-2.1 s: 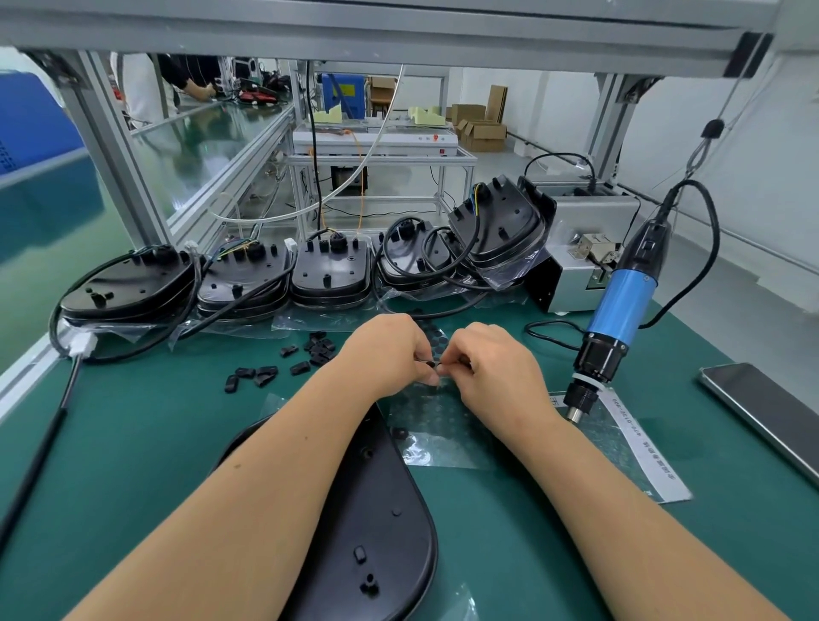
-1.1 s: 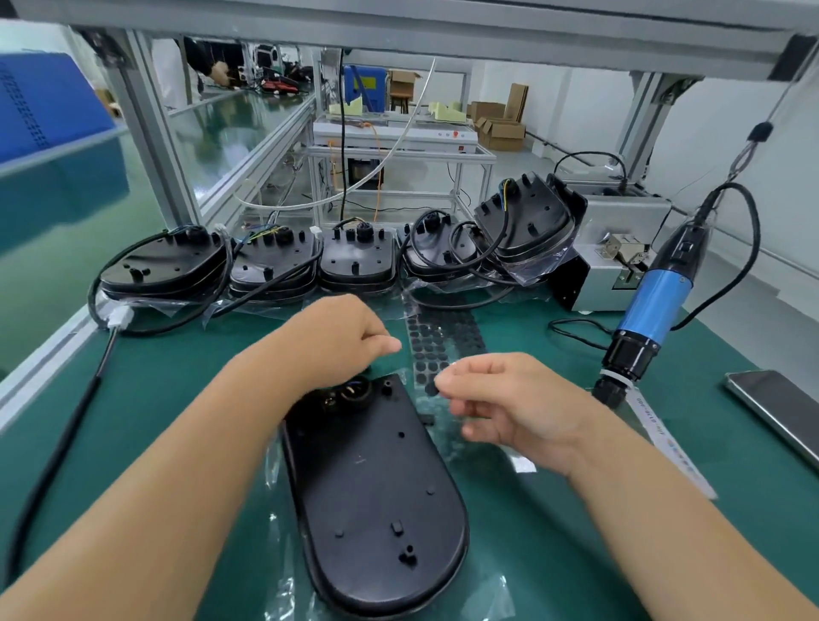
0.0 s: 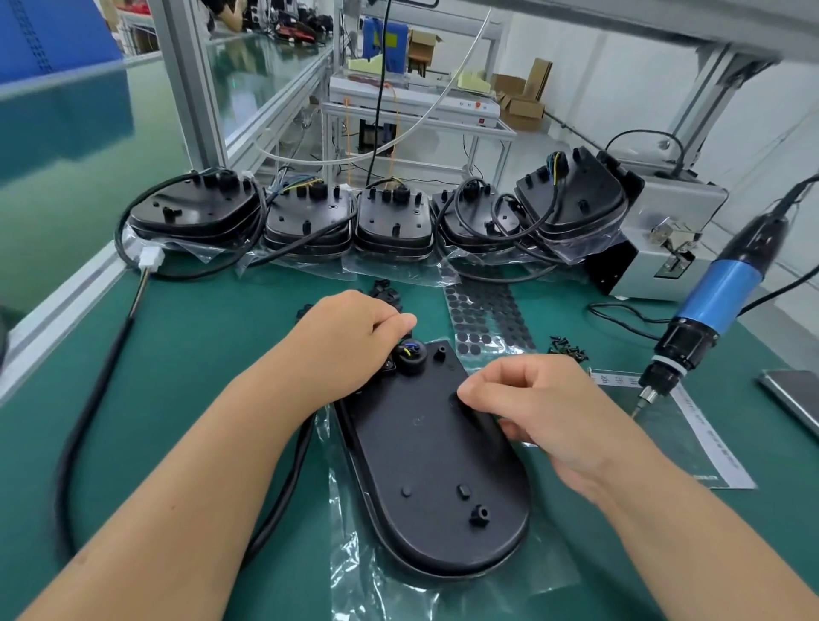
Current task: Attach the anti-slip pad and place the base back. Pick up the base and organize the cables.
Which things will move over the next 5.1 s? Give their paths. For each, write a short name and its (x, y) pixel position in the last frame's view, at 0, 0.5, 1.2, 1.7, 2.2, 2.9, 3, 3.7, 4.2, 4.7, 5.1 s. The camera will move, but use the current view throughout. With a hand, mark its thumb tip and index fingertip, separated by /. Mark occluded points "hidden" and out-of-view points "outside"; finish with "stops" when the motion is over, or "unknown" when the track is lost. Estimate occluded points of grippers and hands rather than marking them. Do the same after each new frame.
black plastic base with cable: (435, 458) (434, 457) (426, 449) (426, 446) (411, 435) (396, 439) (394, 438) (256, 355) outside outside outside
left hand: (411, 304)/(371, 338) (412, 306)/(396, 332) (124, 347)/(90, 337) (351, 280)/(337, 298) (424, 277)/(410, 243) (413, 339)/(355, 322) (411, 333)/(352, 319) (227, 366)/(174, 278) outside outside outside
right hand: (450, 393)/(461, 405) (443, 393)/(470, 367) (460, 347)/(469, 364) (467, 320)/(447, 370) (458, 372)/(483, 400) (424, 370)/(485, 410) (423, 368)/(473, 411) (255, 274)/(286, 336) (109, 278)/(101, 314) (154, 315)/(150, 347) (248, 290)/(235, 317)

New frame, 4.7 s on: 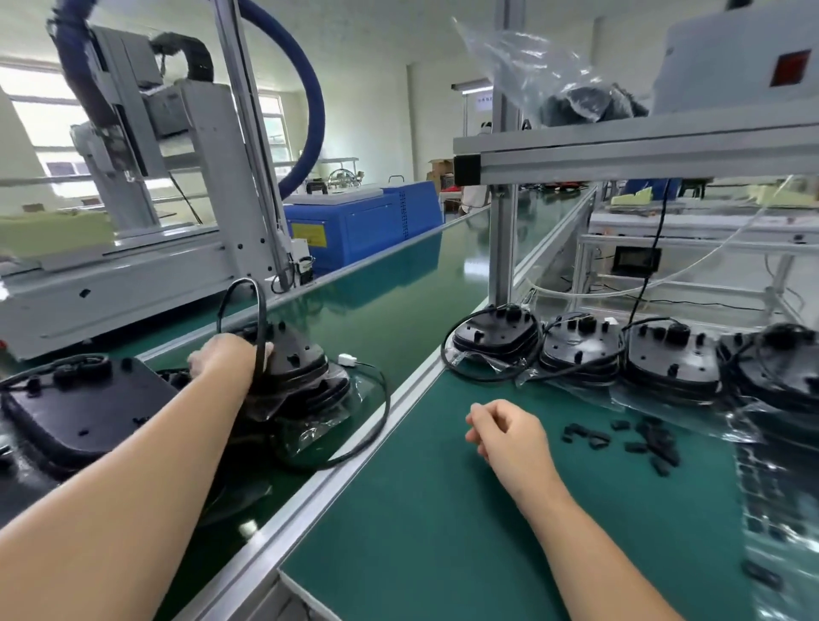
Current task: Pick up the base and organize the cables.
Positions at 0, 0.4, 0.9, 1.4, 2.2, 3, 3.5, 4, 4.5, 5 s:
black plastic base with cable: (279, 356) (298, 356) stops
black plastic base with cable: (495, 333) (495, 333) (495, 333) (499, 333) (496, 302) (706, 575) (758, 534) (763, 502) (759, 617) outside
left hand: (267, 337)/(226, 356) (241, 279)/(269, 258) (486, 324)/(451, 328) (498, 334)/(465, 341) (470, 292)/(467, 302) (572, 432)/(580, 460) (607, 506)/(620, 542) (711, 603)/(764, 579) (526, 472)/(530, 460) (468, 440)/(460, 433)
right hand: (475, 405)/(469, 426) (538, 402)/(527, 420) (671, 411)/(651, 428) (656, 415)/(642, 431) (634, 403)/(616, 414) (741, 548)/(746, 551) outside/(747, 533) outside/(736, 500) (796, 598)/(792, 581) (778, 610)/(792, 610)

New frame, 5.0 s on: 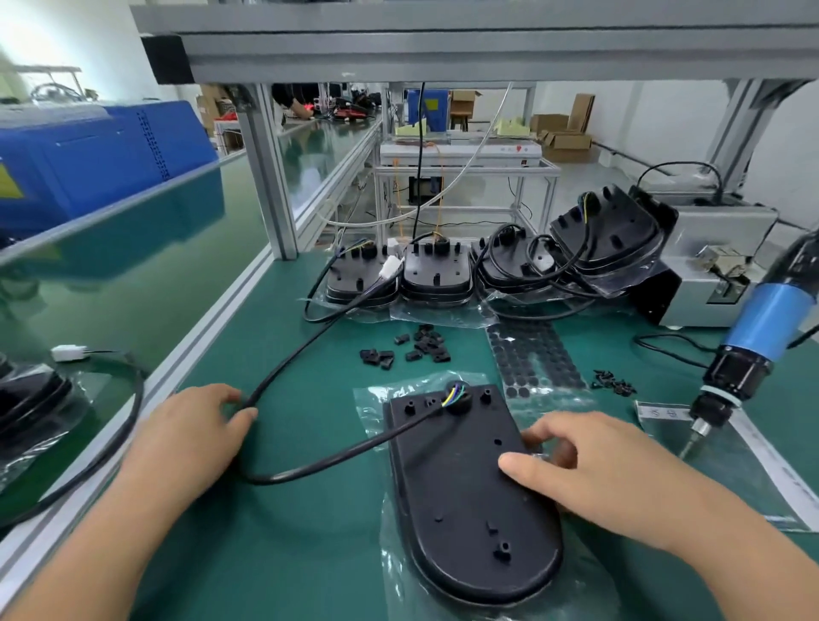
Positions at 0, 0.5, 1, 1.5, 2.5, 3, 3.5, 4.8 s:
black plastic base with cable: (471, 489) (476, 490) (477, 492) (475, 495) (452, 506) (451, 499) (455, 495) (457, 490)
left hand: (248, 405)/(241, 400) (422, 351)/(417, 334) (390, 345)/(418, 354) (350, 341)/(346, 342) (375, 301)/(378, 325) (366, 346)/(360, 356) (387, 294)/(382, 304) (313, 245)/(327, 272)
right hand: (499, 456)/(512, 447) (461, 386)/(439, 381) (438, 424)/(421, 383) (410, 438)/(398, 398) (325, 337)/(318, 348) (364, 352)/(350, 369) (393, 272)/(377, 307) (285, 329)/(280, 377)

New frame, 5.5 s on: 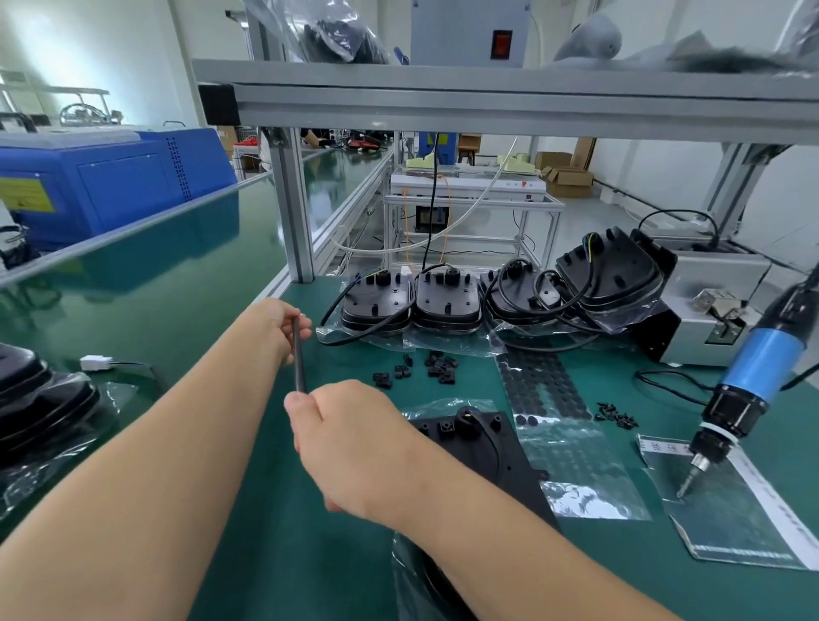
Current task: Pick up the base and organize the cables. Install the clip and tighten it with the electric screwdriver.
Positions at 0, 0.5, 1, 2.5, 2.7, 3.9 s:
black plastic base with cable: (480, 506) (486, 522) (490, 510) stops
small black cable clip: hidden hidden hidden (465, 402) (463, 404) (467, 425)
left hand: (298, 319)/(307, 322) (308, 336)/(293, 359) (480, 523)/(454, 534) (451, 400)/(470, 398) (450, 401)/(469, 401) (472, 407)/(449, 422)
right hand: (289, 388)/(308, 447) (408, 412)/(394, 428) (469, 479)/(452, 479) (472, 418)/(474, 414) stops

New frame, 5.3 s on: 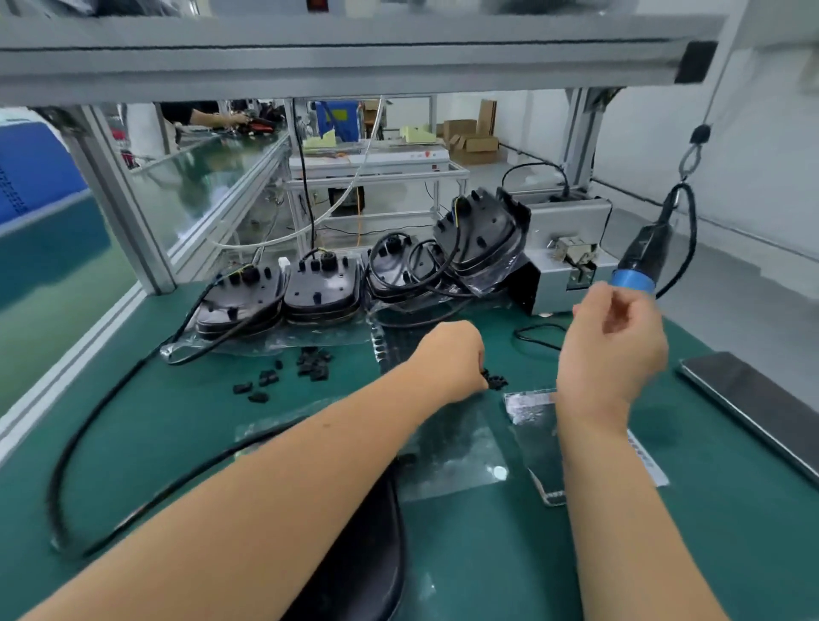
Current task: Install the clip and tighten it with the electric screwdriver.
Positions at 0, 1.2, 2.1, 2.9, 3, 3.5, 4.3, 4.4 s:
black plastic base with cable: (358, 544) (358, 544) (358, 544) (358, 544) (358, 544) (355, 524) (373, 510) (374, 513)
blue and black electric screwdriver: (631, 287) (601, 271) (601, 276) (522, 225) (492, 199) (374, 214) (202, 259) (221, 258)
small black screw: hidden (431, 363) (436, 367) (398, 357) (369, 347) (333, 393) (273, 452) (281, 457)
left hand: (483, 378)/(478, 376) (426, 359)/(437, 362) (433, 367)/(445, 370) (387, 355)/(402, 356) (347, 327)/(365, 343) (312, 420)/(306, 426) stops
right hand: (606, 287)/(595, 296) (582, 264)/(533, 271) (583, 267)/(535, 273) (502, 216)/(480, 229) (489, 191)/(455, 208) (401, 205)/(392, 214) (314, 227)/(280, 283) (316, 233)/(294, 283)

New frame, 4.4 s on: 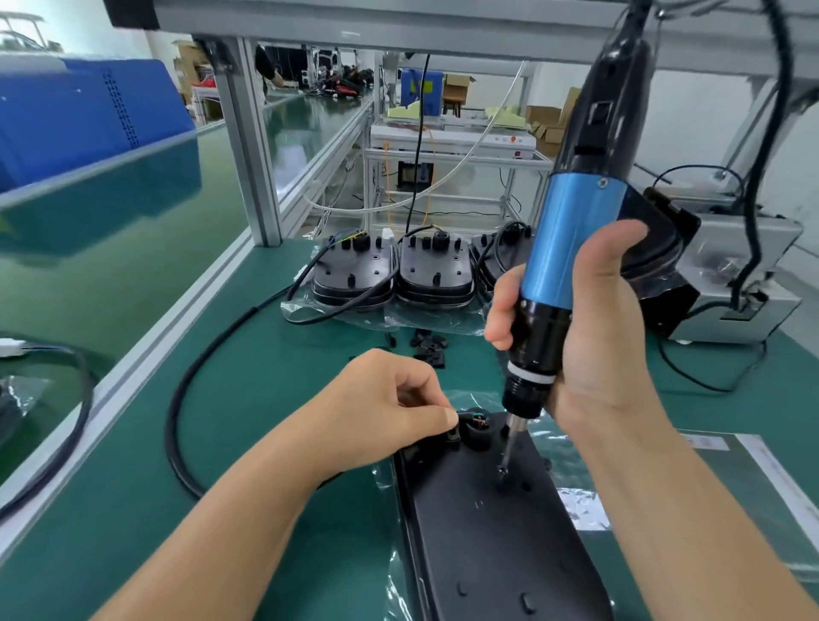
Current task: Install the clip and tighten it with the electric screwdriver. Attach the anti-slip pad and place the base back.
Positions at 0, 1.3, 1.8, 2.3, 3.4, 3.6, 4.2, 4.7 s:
black plastic base with cable: (496, 525) (503, 533) (502, 532) (497, 536) (459, 537) (466, 535) stops
blue and black electric screwdriver: (572, 241) hidden hidden (522, 261) (814, 313) (818, 318) (768, 342) outside
small black screw: (502, 474) hidden hidden (458, 438) hidden hidden hidden hidden
left hand: (455, 415)/(447, 423) (466, 422)/(455, 428) (461, 419)/(442, 433) (458, 421)/(446, 438) (456, 424)/(464, 424) (499, 409)/(491, 422) (542, 427)/(534, 385) (506, 372)/(510, 367)

